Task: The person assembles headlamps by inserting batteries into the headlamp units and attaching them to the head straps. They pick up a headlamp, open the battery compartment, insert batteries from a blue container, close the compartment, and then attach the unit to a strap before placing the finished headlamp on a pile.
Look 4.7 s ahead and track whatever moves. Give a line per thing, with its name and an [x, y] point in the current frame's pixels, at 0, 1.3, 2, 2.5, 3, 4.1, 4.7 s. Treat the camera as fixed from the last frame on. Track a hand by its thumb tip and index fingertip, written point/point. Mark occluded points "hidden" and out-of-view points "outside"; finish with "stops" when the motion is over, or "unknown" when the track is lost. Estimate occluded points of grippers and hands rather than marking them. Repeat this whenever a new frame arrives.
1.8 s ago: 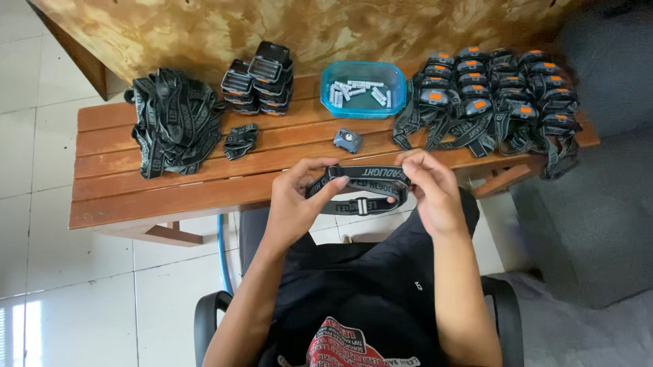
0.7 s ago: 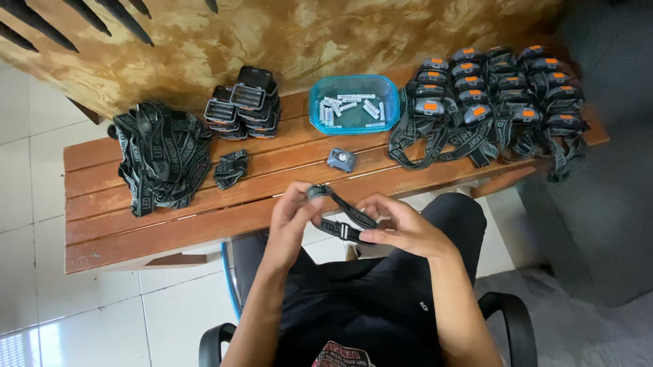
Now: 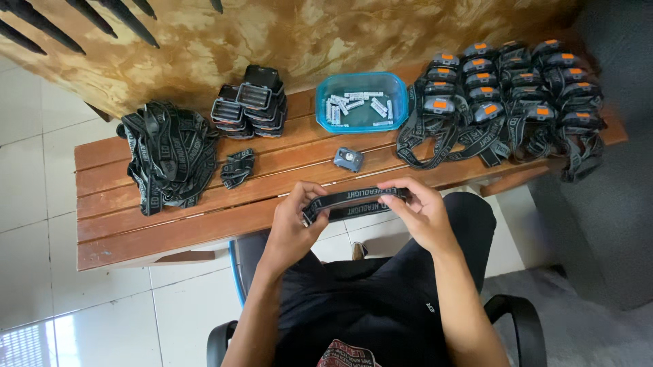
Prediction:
black and grey head strap: [354, 202] [380, 176] [366, 182] [352, 187] [358, 176] [354, 186] [353, 188]
grey headlamp unit with orange button: [348, 159] [353, 161] [329, 157] [334, 156] stops
left hand: [325, 214]/[324, 193] [368, 178]/[351, 144] [317, 157]/[330, 142] [325, 153]/[332, 133] [334, 162]/[337, 141] [345, 168]/[336, 145] [344, 164]/[336, 136]
right hand: [380, 200]/[378, 187] [392, 154]/[385, 153] [369, 161]/[368, 156] [345, 170]/[346, 169] [374, 142]/[371, 148] [354, 165]/[352, 159] [355, 166]/[353, 160]

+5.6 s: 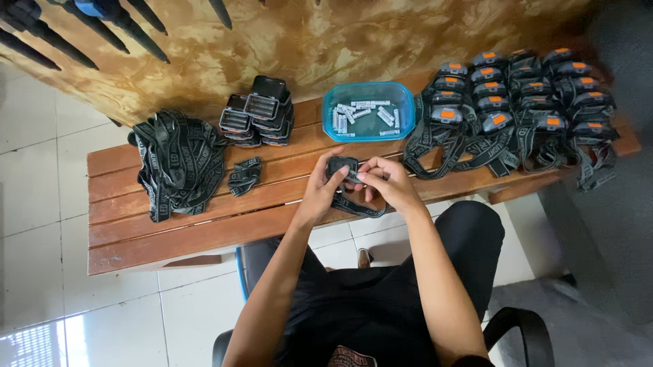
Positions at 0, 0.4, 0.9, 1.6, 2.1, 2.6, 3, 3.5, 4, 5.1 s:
black and grey head strap: [358, 197] [357, 193] [359, 195] [362, 190] [360, 190] [362, 181] [371, 183] [366, 195] [368, 200] [407, 217]
grey headlamp unit with orange button: [342, 169] [346, 172] [355, 173] [377, 166] [372, 171] [347, 166] [347, 163] [336, 159] [348, 148] [426, 156]
left hand: [346, 168]/[341, 147] [338, 161]/[350, 162] [343, 166]/[345, 153] [350, 169]/[353, 171] [355, 176]/[351, 161] [343, 165]/[342, 153] [344, 167]/[337, 146] [328, 159]/[326, 145] [339, 156]/[334, 132] [381, 223]/[379, 175]
right hand: [360, 178]/[358, 173] [362, 170]/[362, 166] [356, 186]/[358, 155] [369, 177]/[369, 149] [366, 176]/[362, 152] [385, 162]/[378, 158] [400, 168]/[393, 164] [382, 194]/[379, 188] [393, 210]/[390, 179] [443, 167]/[453, 152]

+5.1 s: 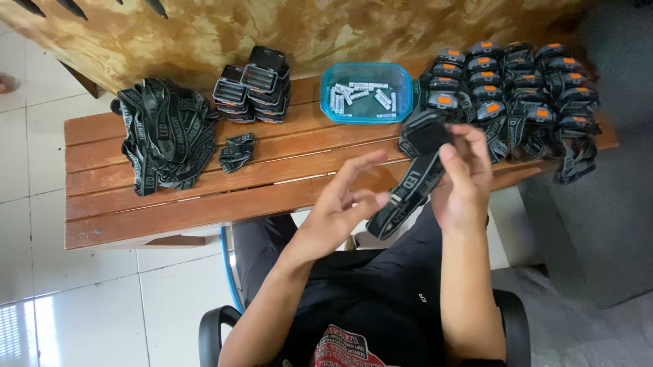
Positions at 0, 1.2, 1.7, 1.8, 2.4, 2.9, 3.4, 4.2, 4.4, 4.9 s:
black and grey head strap: [406, 194] [409, 196] [382, 208] [382, 210] [372, 225] [371, 213] [380, 226] [376, 236] [373, 235] [363, 219]
grey headlamp unit with orange button: [428, 135] [406, 154] [393, 177] [391, 181] [389, 189] [392, 195] [405, 193] [404, 214] [400, 219] [391, 238]
left hand: [381, 199]/[381, 151] [414, 205]/[395, 158] [373, 183]/[380, 169] [368, 181]/[379, 171] [360, 183]/[385, 167] [337, 182]/[355, 171] [373, 230]/[376, 203] [371, 207]/[366, 219] [373, 196]/[367, 212] [361, 183]/[356, 192]
right hand: [443, 146]/[454, 132] [420, 165]/[424, 148] [407, 176]/[402, 158] [405, 179]/[397, 162] [398, 201]/[391, 171] [402, 205]/[382, 178] [408, 198]/[392, 167] [386, 226]/[377, 201] [381, 228]/[375, 201] [377, 238]/[369, 234]

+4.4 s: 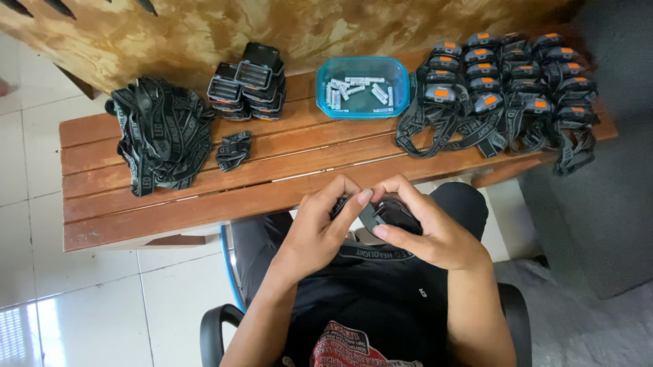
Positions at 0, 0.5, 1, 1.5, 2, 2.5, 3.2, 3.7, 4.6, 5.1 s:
black and grey head strap: [369, 232] [358, 216] [366, 221] [355, 200] [354, 187] [392, 181] [411, 181] [405, 150] [410, 149] [422, 146]
grey headlamp unit with orange button: [396, 215] [387, 234] [415, 198] [415, 193] [421, 186] [449, 147] [453, 156] [434, 116] [438, 120] [438, 120]
left hand: [367, 193]/[362, 209] [356, 180]/[351, 190] [366, 240]/[360, 221] [331, 210]/[330, 195] [320, 184]/[324, 177] [365, 213]/[363, 196] [382, 205]/[381, 180] [375, 169]/[377, 165] [373, 176]/[372, 175] [347, 159]/[352, 160]
right hand: [377, 225]/[371, 198] [373, 235]/[365, 231] [403, 209]/[401, 178] [394, 206]/[403, 176] [404, 205]/[421, 162] [437, 152]/[454, 126] [444, 164]/[462, 140] [434, 127]/[442, 106] [444, 128]/[450, 116] [354, 167]/[354, 164]

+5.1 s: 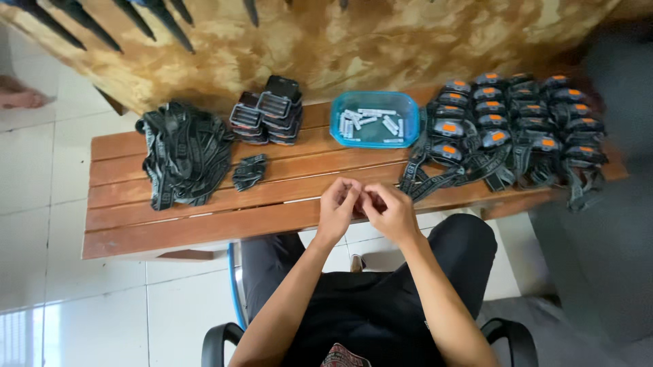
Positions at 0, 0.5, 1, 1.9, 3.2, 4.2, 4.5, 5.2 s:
headlamp unit with open battery cover: [278, 97] [274, 100] [309, 128] [344, 178] [346, 174] [347, 173] [348, 172] [362, 175]
white AAA battery: hidden hidden hidden hidden hidden [369, 174] [380, 171] [395, 173]
left hand: [356, 185]/[361, 187] [283, 120]/[243, 102] [320, 148]/[295, 113] [344, 193]/[335, 160] [351, 123]/[357, 120] [371, 177]/[362, 164] [350, 168]/[335, 153] [363, 192]/[351, 164]
right hand: [363, 194]/[363, 192] [370, 181]/[371, 183] [371, 182]/[371, 182] [358, 189]/[362, 172] [369, 181]/[371, 180] [369, 183]/[375, 175] [384, 175]/[386, 171] [402, 173]/[403, 165]

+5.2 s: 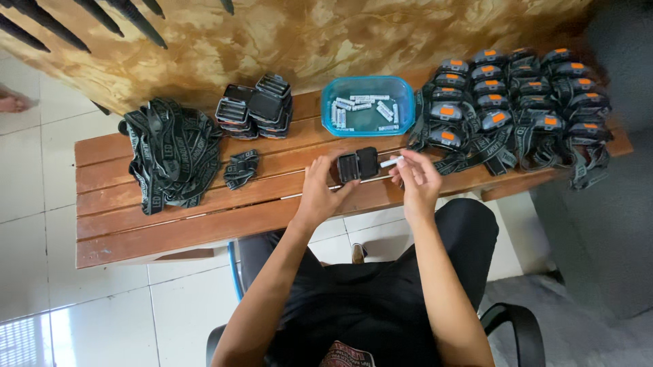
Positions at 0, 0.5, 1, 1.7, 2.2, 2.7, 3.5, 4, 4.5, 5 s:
headlamp unit with open battery cover: [358, 165] [356, 163] [353, 162] [361, 167] [350, 171] [346, 174] [346, 175] [350, 180] [339, 169] [337, 170]
white AAA battery: [392, 162] [358, 168] [354, 164] [355, 169] [351, 169] [349, 171] [347, 172] [350, 177] [340, 164] [338, 166]
left hand: [360, 184]/[346, 156] [354, 182]/[348, 152] [354, 179]/[348, 148] [354, 186]/[351, 148] [352, 179]/[346, 154] [345, 172]/[343, 149] [343, 170]/[343, 154] [346, 173]/[345, 161] [332, 158]/[328, 149] [332, 158]/[327, 147]
right hand: [400, 162]/[401, 153] [361, 169]/[361, 164] [356, 165]/[354, 161] [362, 163]/[370, 141] [351, 169]/[355, 151] [355, 169]/[351, 161] [353, 171]/[354, 166] [353, 170]/[346, 162] [360, 159]/[359, 148] [387, 114]/[390, 108]

